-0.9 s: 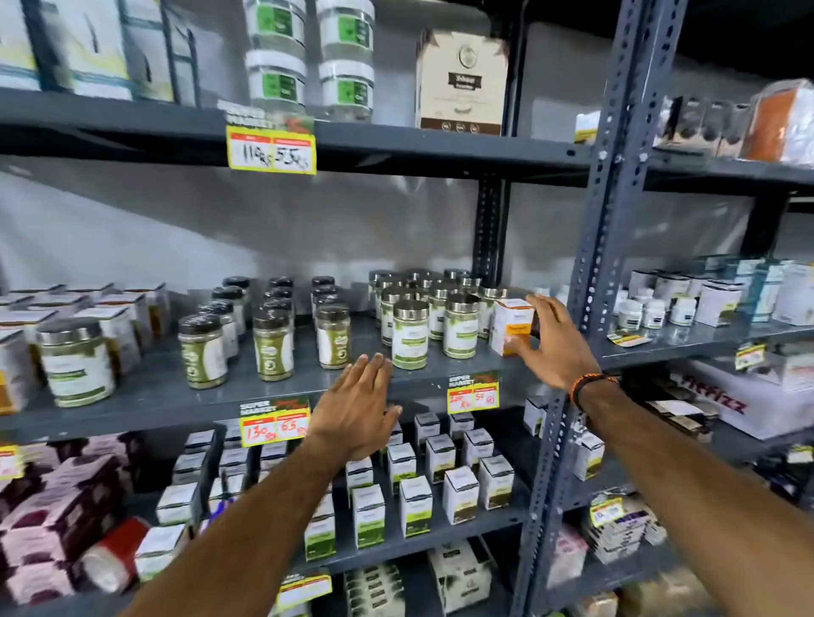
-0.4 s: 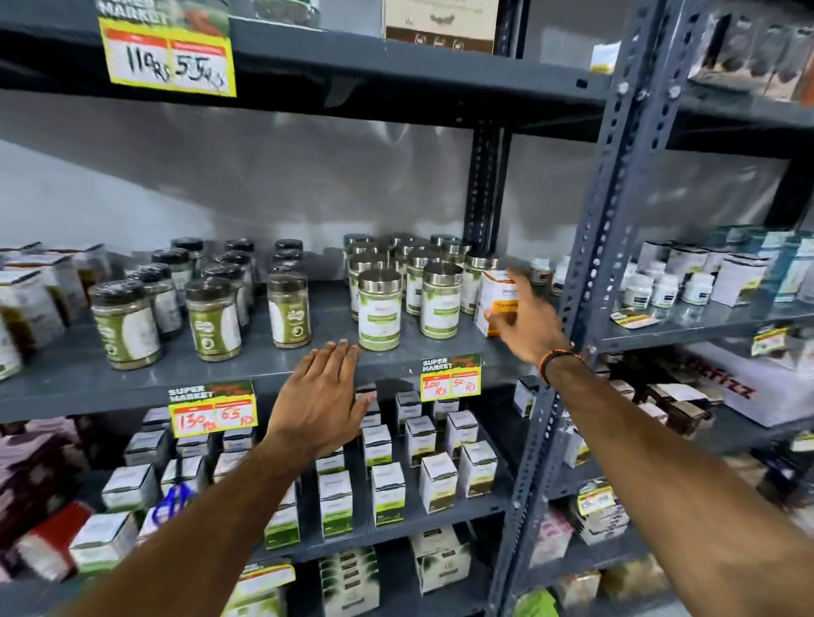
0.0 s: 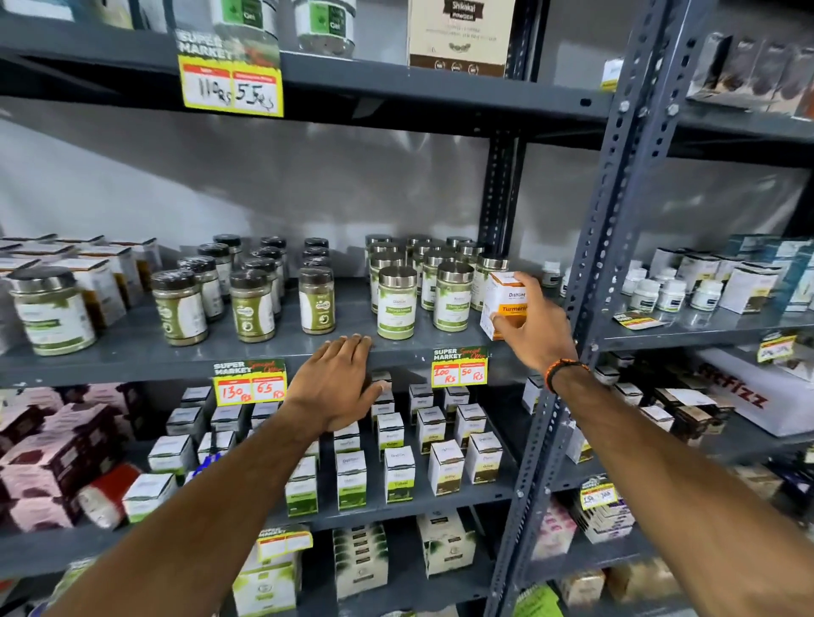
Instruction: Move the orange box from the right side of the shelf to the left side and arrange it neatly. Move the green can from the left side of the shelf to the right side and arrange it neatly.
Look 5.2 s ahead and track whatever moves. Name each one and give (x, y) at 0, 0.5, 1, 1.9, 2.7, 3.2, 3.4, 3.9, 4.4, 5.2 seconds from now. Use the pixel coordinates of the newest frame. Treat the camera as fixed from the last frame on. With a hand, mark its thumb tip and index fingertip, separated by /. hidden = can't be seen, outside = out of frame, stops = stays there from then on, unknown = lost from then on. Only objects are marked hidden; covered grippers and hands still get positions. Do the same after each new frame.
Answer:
orange and white turmeric box: (505, 305) (295, 329) (64, 318) (106, 319) stops
green can with silver lid: (53, 310) (53, 310) (53, 310) (53, 310) (49, 303) (129, 300) (253, 301) (483, 308) (513, 308) (504, 301)
left hand: (386, 379)/(366, 333) (148, 433)/(125, 374) outside outside outside outside outside (349, 374)/(325, 329) (370, 373)/(347, 338) (375, 375)/(348, 340)
right hand: (497, 318)/(519, 275) (274, 347)/(300, 288) (15, 331)/(57, 272) outside/(45, 237) outside/(34, 261) (52, 278)/(99, 246) (205, 284)/(233, 251) (471, 295)/(486, 265) (505, 292)/(521, 271) (491, 322)/(517, 303)

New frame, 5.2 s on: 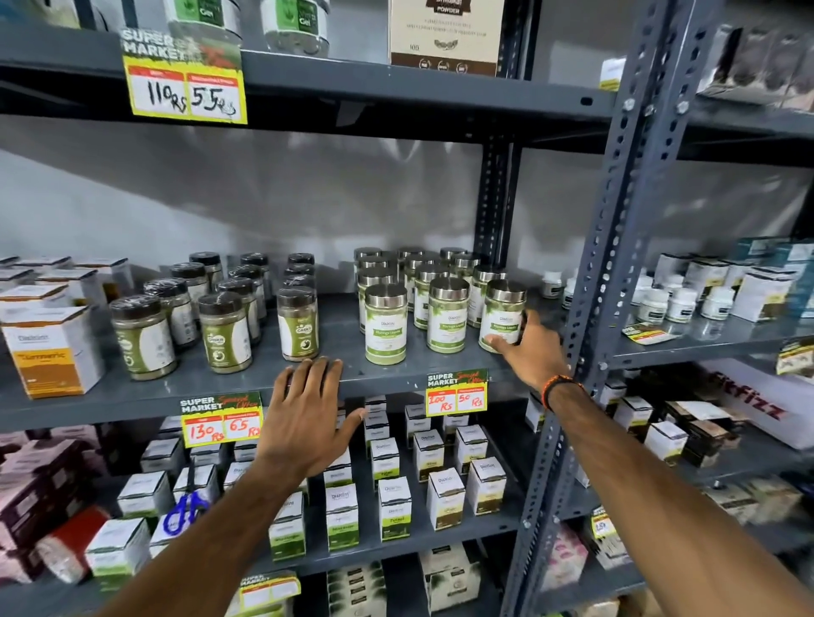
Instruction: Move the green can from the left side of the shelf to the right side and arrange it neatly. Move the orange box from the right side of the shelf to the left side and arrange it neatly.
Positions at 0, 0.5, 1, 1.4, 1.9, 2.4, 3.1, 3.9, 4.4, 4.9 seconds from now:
orange and white turmeric box: (53, 351) (53, 351) (53, 351) (53, 351) (53, 351) (53, 351) (48, 350) (51, 349) (27, 350) (21, 349)
left hand: (361, 408)/(331, 367) (359, 406)/(332, 366) (360, 406)/(332, 365) (361, 406)/(331, 365) (284, 431)/(255, 377) outside outside outside outside outside
right hand: (488, 342)/(516, 319) (492, 349)/(508, 326) (495, 347)/(508, 328) (494, 348)/(508, 330) (476, 351)/(505, 320) (36, 390)/(84, 326) outside/(42, 306) outside/(54, 342) outside/(8, 365) outside/(1, 367)

